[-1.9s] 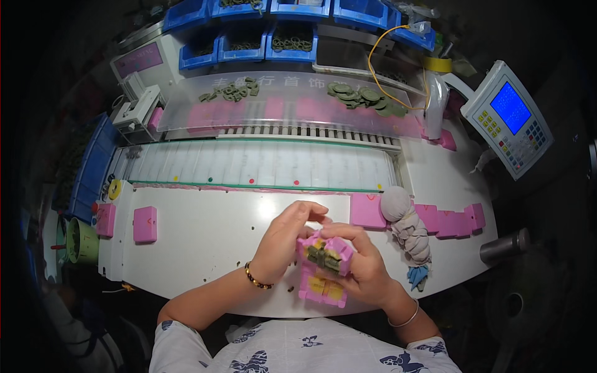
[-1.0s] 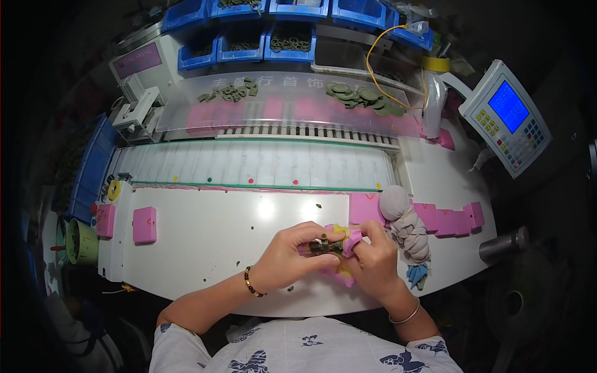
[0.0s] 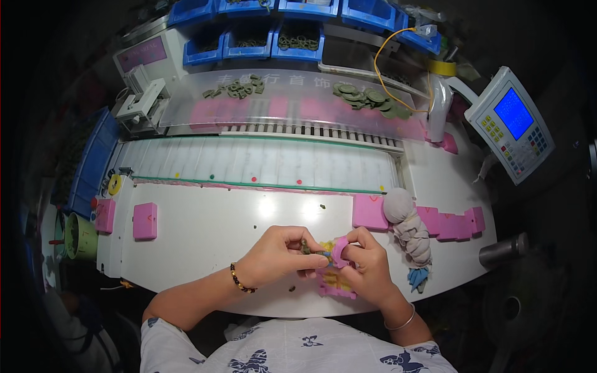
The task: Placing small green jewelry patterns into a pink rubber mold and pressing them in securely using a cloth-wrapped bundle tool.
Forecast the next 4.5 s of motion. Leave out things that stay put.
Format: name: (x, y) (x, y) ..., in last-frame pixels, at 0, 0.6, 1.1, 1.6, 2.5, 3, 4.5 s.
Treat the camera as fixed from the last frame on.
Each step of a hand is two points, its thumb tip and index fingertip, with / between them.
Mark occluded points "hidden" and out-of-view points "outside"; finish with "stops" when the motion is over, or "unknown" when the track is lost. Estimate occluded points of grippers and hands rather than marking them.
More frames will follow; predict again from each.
pink rubber mold: (338, 267) (346, 257) (323, 251) (324, 251) (320, 257) (317, 254) (309, 275)
green wax pattern: (309, 249) (251, 218) (255, 221) (255, 221) (255, 221) (255, 221) (326, 252)
small pink mold insert with blue pins: hidden hidden (238, 222) (238, 222) (238, 222) (238, 222) (306, 250)
cloth-wrapped bundle: (409, 226) (409, 226) (409, 226) (402, 214) (351, 234) (361, 265) (401, 224)
left hand: (322, 261)/(319, 256) (268, 224)/(261, 201) (316, 284)/(323, 230) (318, 290)/(312, 215) (317, 289)/(302, 209) (316, 291)/(303, 213) (300, 252)/(301, 245)
right hand: (334, 263)/(336, 253) (341, 256)/(337, 232) (326, 248)/(333, 221) (398, 232)/(400, 193) (342, 251)/(317, 230) (353, 286)/(329, 270) (315, 258)/(317, 238)

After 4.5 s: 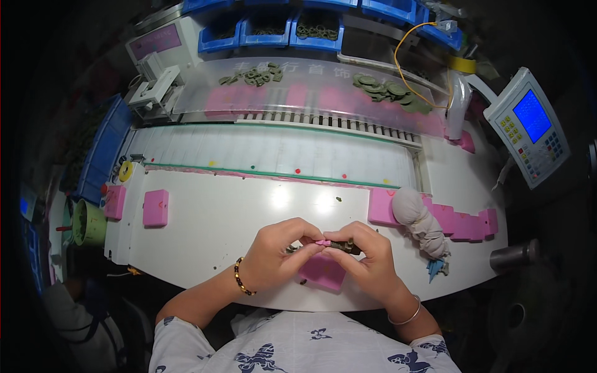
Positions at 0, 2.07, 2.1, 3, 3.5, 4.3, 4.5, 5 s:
pink rubber mold: (322, 271) (322, 271) (322, 271) (322, 271) (322, 271) (333, 239) (329, 236) (334, 246)
green wax pattern: (341, 246) (341, 232) (341, 233) (347, 225) hidden hidden hidden hidden
small pink mold insert with blue pins: (321, 243) (261, 215) stops
left hand: (314, 245)/(316, 238) (332, 238)/(343, 226) (332, 240)/(344, 228) (332, 228)/(338, 211) (326, 217)/(330, 201) (332, 225)/(321, 209) (325, 218)/(316, 194) (326, 233)/(326, 215)
right hand: (330, 252)/(333, 231) (359, 232)/(355, 233) (358, 233)/(353, 234) (360, 220)/(360, 223) (451, 89)/(444, 86) (337, 271)/(337, 249) (338, 257)/(342, 240) (345, 237)/(339, 225)

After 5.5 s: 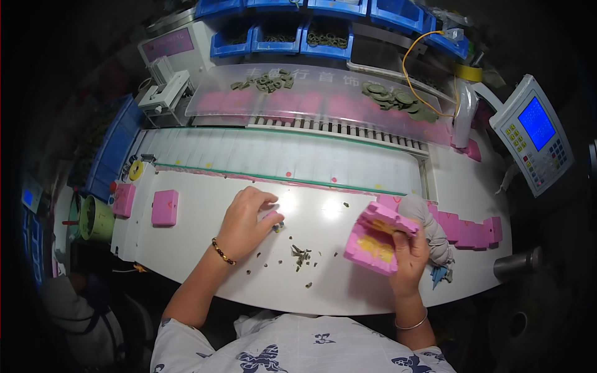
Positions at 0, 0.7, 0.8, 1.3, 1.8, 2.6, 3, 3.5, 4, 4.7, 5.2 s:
pink rubber mold: (381, 238) (445, 237) (444, 238) (434, 238) (393, 248) (379, 261) (366, 258) (371, 256) (352, 263) (360, 254) (365, 251)
small pink mold insert with blue pins: (274, 219) (415, 197) (415, 198) (420, 214) (385, 233) (368, 247) (363, 242) (362, 239) (358, 237) stops
left hand: (280, 217)/(277, 203) (413, 202)/(411, 198) (413, 198)/(411, 193) (406, 222)/(409, 214) (373, 236)/(365, 220) (357, 247)/(363, 233) (353, 242)/(357, 229) (350, 247)/(358, 230) (348, 248)/(353, 232) (352, 247)/(355, 219) (354, 252)/(359, 231)
right hand: (392, 233)/(392, 227) (461, 237)/(458, 227) (459, 238)/(455, 228) (445, 237)/(443, 231) (401, 239)/(398, 233) (385, 253)/(379, 235) (356, 253)/(358, 239) (359, 254)/(360, 237) (346, 263)/(352, 240) (370, 248)/(369, 228) (371, 252)/(372, 235)

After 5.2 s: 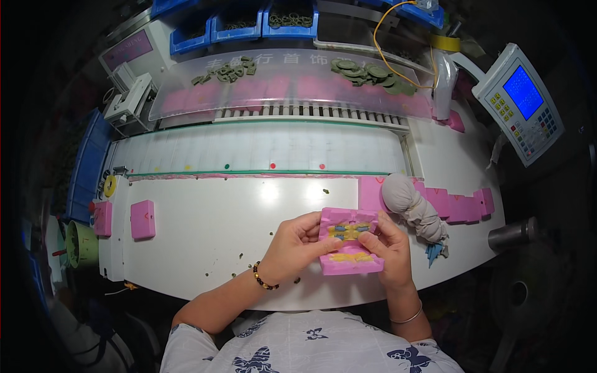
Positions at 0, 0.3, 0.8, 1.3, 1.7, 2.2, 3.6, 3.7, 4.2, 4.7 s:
pink rubber mold: (350, 242) (347, 241) (347, 236) (314, 224) (213, 147) (170, 138) stops
pink rubber mold: (142, 219) (142, 219) (142, 219) (142, 219) (142, 219) (142, 219) (330, 224) (325, 225) (335, 231) (333, 243)
green wax pattern: hidden hidden hidden hidden hidden hidden hidden (321, 213) (331, 213) (326, 248)
left hand: (338, 242)/(341, 218) (337, 240)/(343, 231) (330, 225)/(338, 225) (336, 246)/(308, 209) (254, 152)/(229, 137) (205, 164)/(176, 145) (321, 221)/(328, 210) (312, 208)/(318, 200) (317, 199)/(327, 197) (323, 210)/(339, 222)
right hand: (357, 239)/(357, 221) (354, 237)/(354, 225) (360, 234)/(361, 221) (339, 217)/(343, 209) (342, 223)/(341, 204) (361, 223)/(359, 207) (341, 236)/(338, 228) (344, 245)/(343, 239) (334, 236)/(345, 216) (327, 261)/(326, 233)

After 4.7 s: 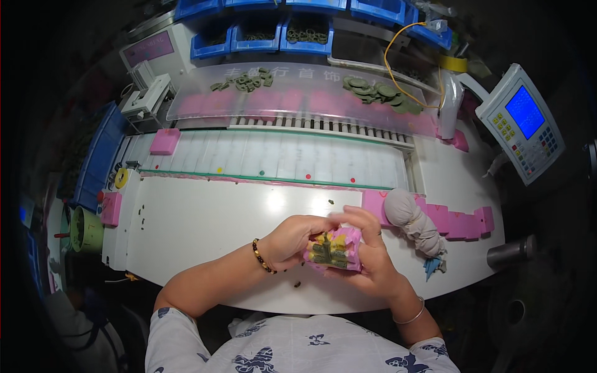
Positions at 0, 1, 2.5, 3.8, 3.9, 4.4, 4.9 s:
pink rubber mold: (336, 250) (356, 236) (333, 232) stops
green wax pattern: (328, 253) (326, 235) (261, 207) (261, 207) (261, 207) (261, 207) (263, 212)
cloth-wrapped bundle: (412, 221) (412, 221) (412, 221) (374, 241) (388, 237) (401, 215) (410, 223)
left hand: (328, 219)/(342, 231) (345, 242)/(343, 232) (323, 257)/(325, 213) (321, 262)/(314, 190) (321, 261)/(312, 190) (317, 260)/(313, 202) (254, 222)/(246, 210)
right hand: (329, 267)/(329, 240) (349, 242)/(355, 229) (344, 231)/(361, 201) (372, 262)/(355, 241) (382, 257)/(367, 233) (404, 235)/(399, 204) (348, 233)/(351, 204)

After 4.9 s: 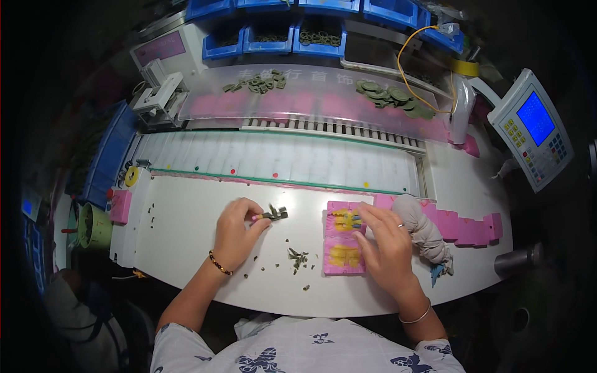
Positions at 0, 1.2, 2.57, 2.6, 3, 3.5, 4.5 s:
pink rubber mold: (344, 238) (345, 261) stops
green wax pattern: (274, 214) (371, 220) (344, 233) (344, 233) (339, 219) (347, 234) (418, 152)
small pink mold insert with blue pins: (257, 217) (278, 218) stops
left hand: (265, 224)/(257, 211) (291, 222)/(291, 204) (344, 237)/(338, 235) (344, 236)/(338, 234) (337, 228)/(332, 222) (340, 238)/(348, 226) (334, 224)/(337, 219)
right hand: (358, 237)/(362, 208) (384, 210)/(364, 205) (355, 234)/(359, 242) (354, 234)/(357, 244) (365, 231)/(366, 237) (363, 231)/(359, 225) (432, 156)/(430, 148)

